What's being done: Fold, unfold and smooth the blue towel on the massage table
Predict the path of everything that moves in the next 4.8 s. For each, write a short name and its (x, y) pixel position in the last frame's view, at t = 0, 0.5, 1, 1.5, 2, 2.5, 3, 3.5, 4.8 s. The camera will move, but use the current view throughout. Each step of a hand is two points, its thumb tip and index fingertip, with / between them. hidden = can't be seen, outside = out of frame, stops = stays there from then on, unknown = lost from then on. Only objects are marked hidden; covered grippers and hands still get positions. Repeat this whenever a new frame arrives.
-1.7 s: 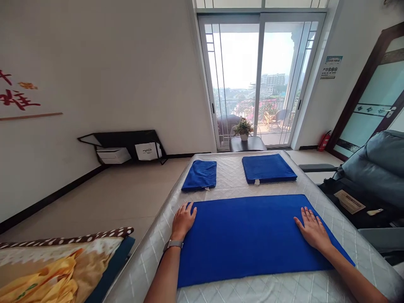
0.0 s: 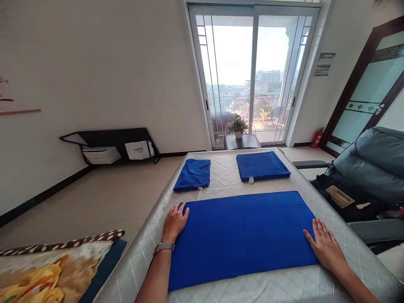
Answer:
right hand: (306, 237)/(311, 222) (273, 224)/(276, 211) (200, 217)/(205, 204) (253, 205)/(255, 196) (290, 198)/(293, 191) (291, 198)/(293, 191) (216, 216)/(217, 205) (191, 217)/(197, 205) (290, 201)/(290, 193)

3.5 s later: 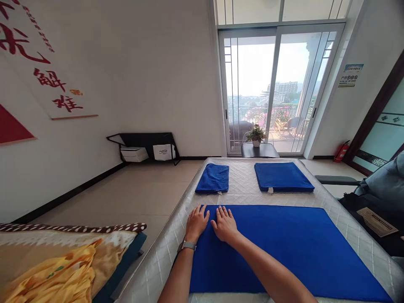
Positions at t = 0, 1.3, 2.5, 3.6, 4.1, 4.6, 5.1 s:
right hand: (212, 221)/(217, 209) (315, 219)/(315, 210) (221, 242)/(228, 223) (310, 231)/(317, 221) (226, 228)/(231, 214) (274, 218)/(280, 208) (317, 218)/(322, 211)

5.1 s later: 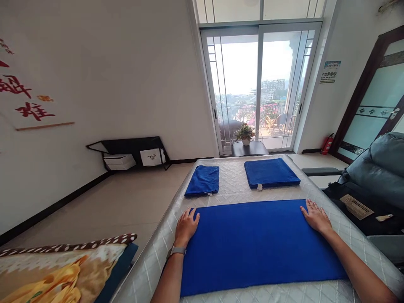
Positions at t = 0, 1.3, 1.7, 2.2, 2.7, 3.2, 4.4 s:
right hand: (303, 209)/(307, 201) (213, 260)/(215, 233) (277, 243)/(278, 223) (323, 246)/(321, 230) (276, 244)/(273, 228) (207, 245)/(210, 225) (306, 204)/(304, 199)

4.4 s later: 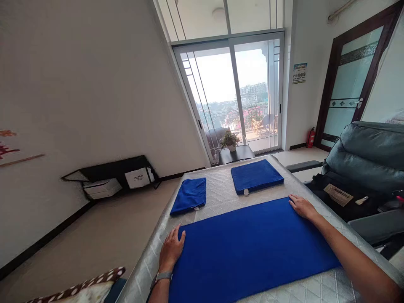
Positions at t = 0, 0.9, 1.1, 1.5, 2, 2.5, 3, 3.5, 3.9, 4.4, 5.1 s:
right hand: (290, 201)/(288, 196) (292, 201)/(289, 196) (292, 201)/(289, 195) (290, 199)/(286, 195) (228, 219)/(227, 209) (179, 243)/(183, 228) (196, 233)/(202, 220) (214, 225)/(219, 213) (227, 219)/(231, 208) (244, 212)/(249, 203) (270, 205)/(271, 197)

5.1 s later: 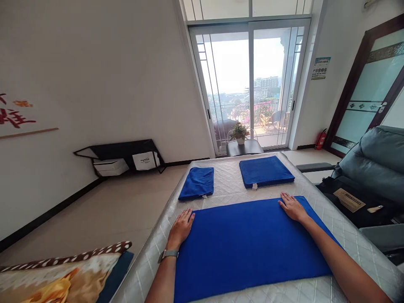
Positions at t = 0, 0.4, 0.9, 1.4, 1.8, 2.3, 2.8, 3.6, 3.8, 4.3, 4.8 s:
right hand: (279, 202)/(280, 194) (291, 200)/(291, 193) (295, 200)/(296, 193) (220, 228)/(222, 214) (189, 239)/(196, 222) (199, 236)/(205, 220) (223, 228)/(228, 214) (262, 218)/(267, 207) (271, 216)/(276, 205) (291, 213)/(294, 203) (303, 211)/(305, 202)

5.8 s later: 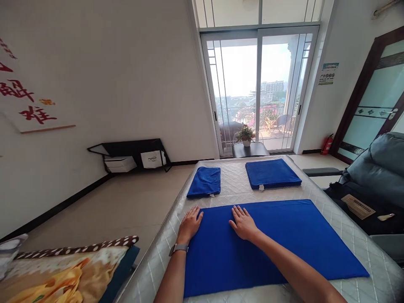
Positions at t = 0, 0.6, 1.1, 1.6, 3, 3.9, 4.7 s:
right hand: (229, 220)/(231, 209) (294, 209)/(297, 201) (279, 210)/(283, 201) (192, 266)/(202, 240) (306, 250)/(307, 232) (300, 233)/(305, 222) (200, 226)/(206, 213)

